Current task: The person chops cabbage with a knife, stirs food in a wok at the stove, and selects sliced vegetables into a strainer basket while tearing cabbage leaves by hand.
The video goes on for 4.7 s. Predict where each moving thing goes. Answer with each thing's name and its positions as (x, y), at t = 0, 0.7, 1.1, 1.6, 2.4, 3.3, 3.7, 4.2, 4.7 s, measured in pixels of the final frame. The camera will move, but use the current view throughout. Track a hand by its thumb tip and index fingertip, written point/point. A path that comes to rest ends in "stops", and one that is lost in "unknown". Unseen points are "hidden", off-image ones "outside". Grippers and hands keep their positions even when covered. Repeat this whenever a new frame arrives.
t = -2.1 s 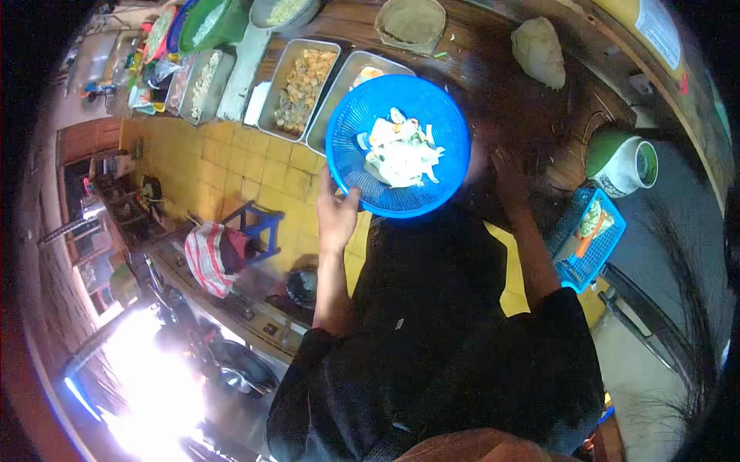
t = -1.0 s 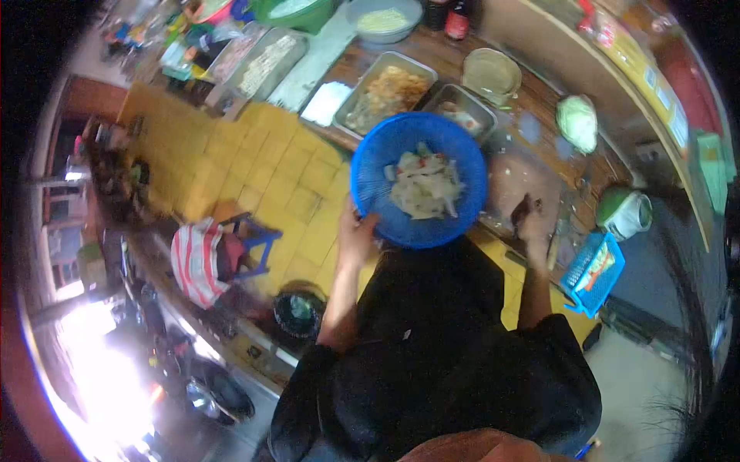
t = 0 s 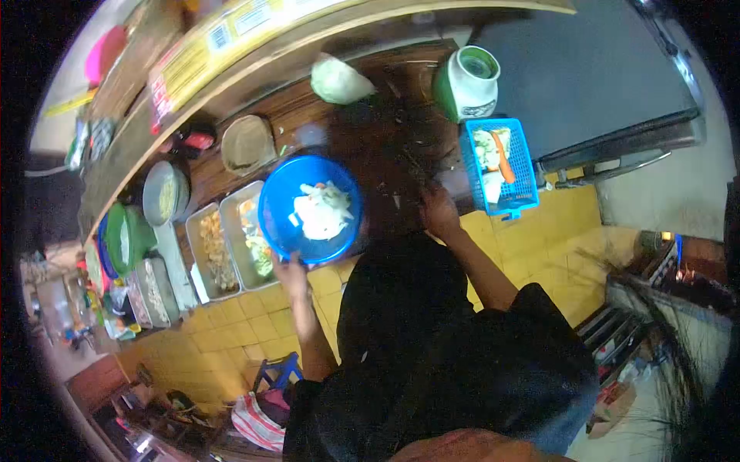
partial head of green cabbage: (340, 80) (340, 80) (340, 80) (363, 101) (395, 125) (425, 196) (405, 199) (392, 204) (393, 205)
kitchen knife with wooden handle: (417, 173) hidden hidden hidden hidden (464, 211) (442, 172) (415, 178) (413, 176)
handful of white vegetable slices: (327, 210) (336, 195) hidden hidden hidden hidden hidden hidden hidden
left hand: (296, 250)/(279, 241) (304, 184)/(273, 174) (348, 79)/(334, 93) (371, 73)/(328, 77) (415, 135)/(387, 97) (439, 220)/(428, 173) (423, 219)/(385, 189) (407, 221)/(376, 193) (409, 223)/(376, 194)
right hand: (422, 208)/(420, 191) (427, 197)/(439, 176) (433, 187)/(444, 161) (437, 175)/(444, 151) (449, 154)/(459, 139) (471, 243)/(477, 221) (458, 203)/(462, 183) (439, 204)/(433, 192) (440, 201)/(437, 188)

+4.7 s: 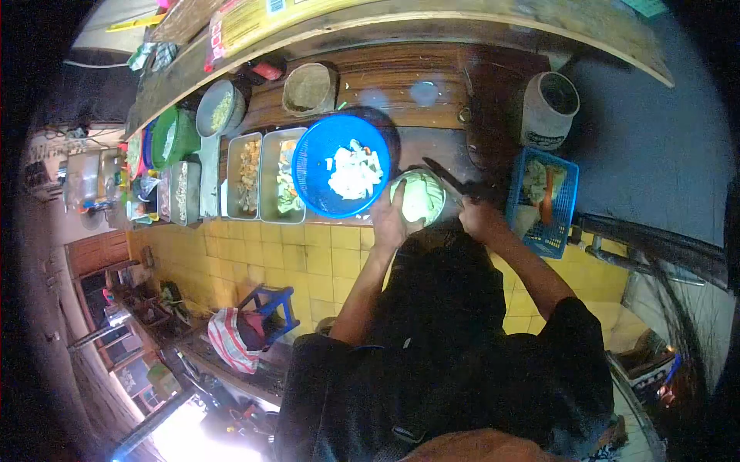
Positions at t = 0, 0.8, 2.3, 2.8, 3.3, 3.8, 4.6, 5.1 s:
partial head of green cabbage: (419, 198) (416, 200) (414, 194) (411, 194) (409, 207) (408, 212) (389, 211) (428, 97)
kitchen knife with wooden handle: (449, 178) (442, 174) (432, 183) (432, 185) (440, 174) (465, 135) (474, 151) (474, 151)
bunch of cut cabbage leaves: hidden (435, 166) (435, 166) (435, 166) (435, 166) (435, 166) (428, 175) (407, 169)
left hand: (424, 221)/(403, 182) (418, 226)/(401, 187) (421, 217)/(392, 182) (424, 218)/(386, 185) (418, 228)/(389, 202) (411, 232)/(388, 192) (387, 230)/(362, 198) (431, 64)/(399, 69)
right hand: (462, 213)/(466, 199) (460, 198)/(465, 191) (452, 204)/(455, 199) (444, 213)/(448, 208) (454, 198)/(458, 189) (472, 163)/(478, 147) (414, 193)/(410, 164) (417, 188)/(412, 174)

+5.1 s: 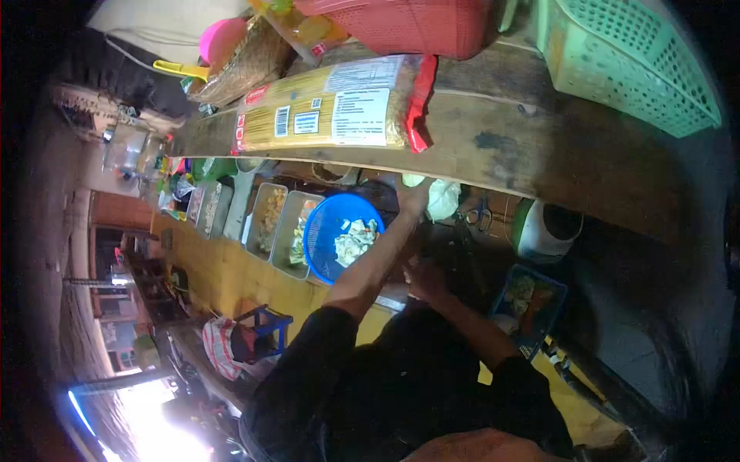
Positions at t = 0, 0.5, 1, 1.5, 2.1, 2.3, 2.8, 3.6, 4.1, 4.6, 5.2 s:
partial head of green cabbage: (437, 196) (426, 184) (428, 190) stops
bunch of cut cabbage leaves: (407, 259) (389, 249) (368, 237) (357, 228) (340, 241) (349, 234) (345, 226) (349, 220) (368, 232) stops
small piece of cabbage leaf: hidden hidden (404, 273) (404, 273) (404, 273) (404, 273) (404, 273) (404, 273) (404, 273) (429, 267) (342, 251)
left hand: (438, 173)/(413, 167) (439, 204)/(411, 175) (302, 312)/(299, 305) (292, 306)/(291, 296) (302, 244)/(313, 245) (316, 235)/(330, 240) (303, 230)/(317, 228) (307, 232)/(315, 235) (355, 241)/(353, 226) (334, 233)/(344, 221) (343, 263)/(337, 251)
right hand: (409, 278)/(407, 265) (408, 270)/(412, 260) (345, 239)/(345, 219) (328, 227)/(331, 212) (317, 242)/(322, 234) (321, 236)/(329, 234) (331, 223)/(330, 224) (338, 208)/(340, 205) (396, 286)/(395, 267) (426, 278)/(422, 267) (339, 247)/(340, 236)

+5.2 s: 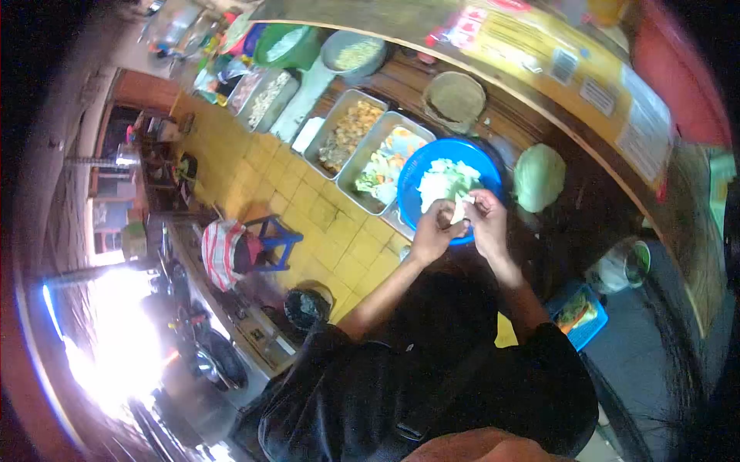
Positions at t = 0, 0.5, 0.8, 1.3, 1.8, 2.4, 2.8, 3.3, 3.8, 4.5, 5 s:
round blue strainer basket: (450, 191) (450, 192) (434, 209) (316, 232) (232, 255) (196, 219) (193, 202) (183, 181) (170, 160) (165, 130) (163, 120)
bunch of cut cabbage leaves: (447, 182) (455, 189) (452, 200) (347, 210) (257, 241) (216, 214) (210, 195) (196, 176) (181, 159) (174, 130) (170, 118)
small piece of cabbage leaf: (460, 209) (408, 224) (386, 232) (259, 252) (197, 270) (180, 222) (172, 198) (157, 184) (157, 163) (157, 133) (160, 115)
left hand: (461, 223)/(456, 206) (418, 227)/(415, 217) (397, 232)/(396, 227) (276, 249)/(277, 244) (209, 273)/(208, 268) (190, 222)/(192, 219) (180, 200)/(182, 195) (164, 184)/(166, 181) (164, 166)/(163, 160) (160, 134)/(161, 136) (157, 124)/(158, 123)
right hand: (465, 205)/(469, 194) (485, 211)/(505, 190) (463, 238)/(467, 226) (342, 253)/(343, 234) (237, 252)/(239, 244) (194, 202)/(195, 194) (191, 186)/(195, 182) (181, 170)/(184, 166) (170, 149)/(172, 142) (164, 123)/(168, 117) (161, 116)/(164, 111)

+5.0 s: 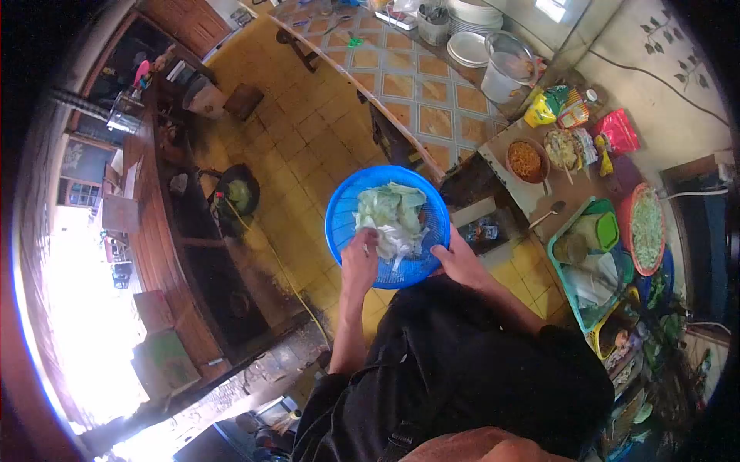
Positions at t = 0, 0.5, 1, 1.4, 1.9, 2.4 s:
round blue strainer basket: (387, 226) (396, 141) (441, 105) (444, 96) stops
bunch of cut cabbage leaves: (391, 216) (402, 137) (442, 110) (443, 100) stops
small piece of cabbage leaf: (425, 244) (418, 164) (409, 101) (406, 89) (420, 107) (449, 107)
left hand: (373, 241)/(375, 233) (395, 137)/(395, 113) (410, 100)/(413, 95) (418, 82)/(422, 85) (415, 97)/(422, 101) (402, 138)/(403, 139)
right hand: (435, 249)/(432, 224) (434, 156)/(437, 143) (462, 116)/(466, 123) (463, 108)/(472, 100) (423, 109)/(421, 111) (452, 110)/(456, 107)

